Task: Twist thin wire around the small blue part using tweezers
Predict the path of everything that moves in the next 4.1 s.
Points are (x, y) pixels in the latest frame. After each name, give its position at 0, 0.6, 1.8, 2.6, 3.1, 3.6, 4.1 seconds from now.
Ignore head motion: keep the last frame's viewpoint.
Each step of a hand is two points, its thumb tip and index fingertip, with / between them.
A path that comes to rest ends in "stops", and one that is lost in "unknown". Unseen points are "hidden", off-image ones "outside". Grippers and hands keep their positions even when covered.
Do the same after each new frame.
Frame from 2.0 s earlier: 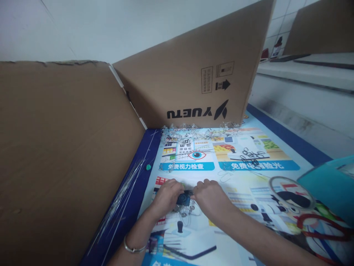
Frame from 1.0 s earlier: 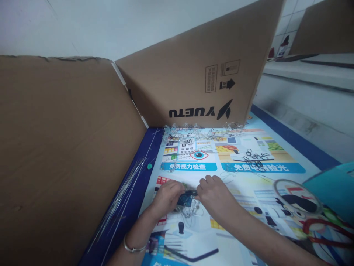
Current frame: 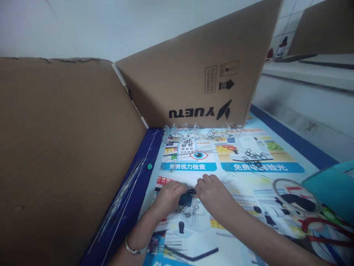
left hand: (179, 191)/(185, 195) (180, 192)/(187, 196) (182, 191)/(186, 194) (186, 203)/(187, 208) (184, 202)/(185, 209) (182, 192)/(184, 195) (179, 186)/(181, 190)

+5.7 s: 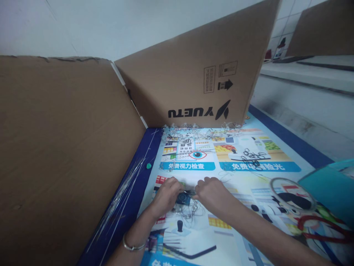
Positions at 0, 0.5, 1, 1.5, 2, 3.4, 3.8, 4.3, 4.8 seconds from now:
dark plier-style tweezers: (193, 192) (193, 191) (193, 191) (193, 191) (197, 182) (201, 195) (200, 197) (200, 200) (199, 202)
left hand: (181, 189)/(185, 193) (179, 189)/(184, 191) (178, 188)/(183, 191) (178, 188)/(183, 191) (177, 187)/(179, 190) (173, 187)/(177, 188) (173, 186)/(174, 185) (172, 186)/(171, 187) (172, 186)/(171, 188)
right hand: (195, 197)/(201, 195) (195, 197)/(201, 194) (194, 197)/(200, 195) (195, 196)/(200, 193) (194, 184)/(202, 187) (196, 197)/(202, 204) (196, 199)/(202, 206) (197, 200)/(202, 208) (196, 203)/(197, 206)

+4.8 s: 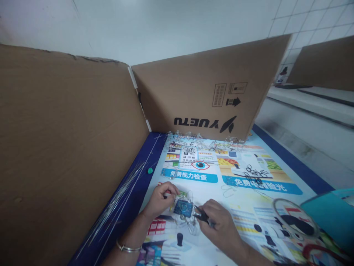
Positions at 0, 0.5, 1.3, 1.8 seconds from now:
left hand: (175, 195)/(175, 197) (179, 195)/(181, 199) (182, 200)/(188, 204) (183, 198)/(189, 199)
right hand: (200, 216)/(200, 219) (201, 211)/(206, 220) (201, 212)/(209, 220) (200, 212)/(206, 220)

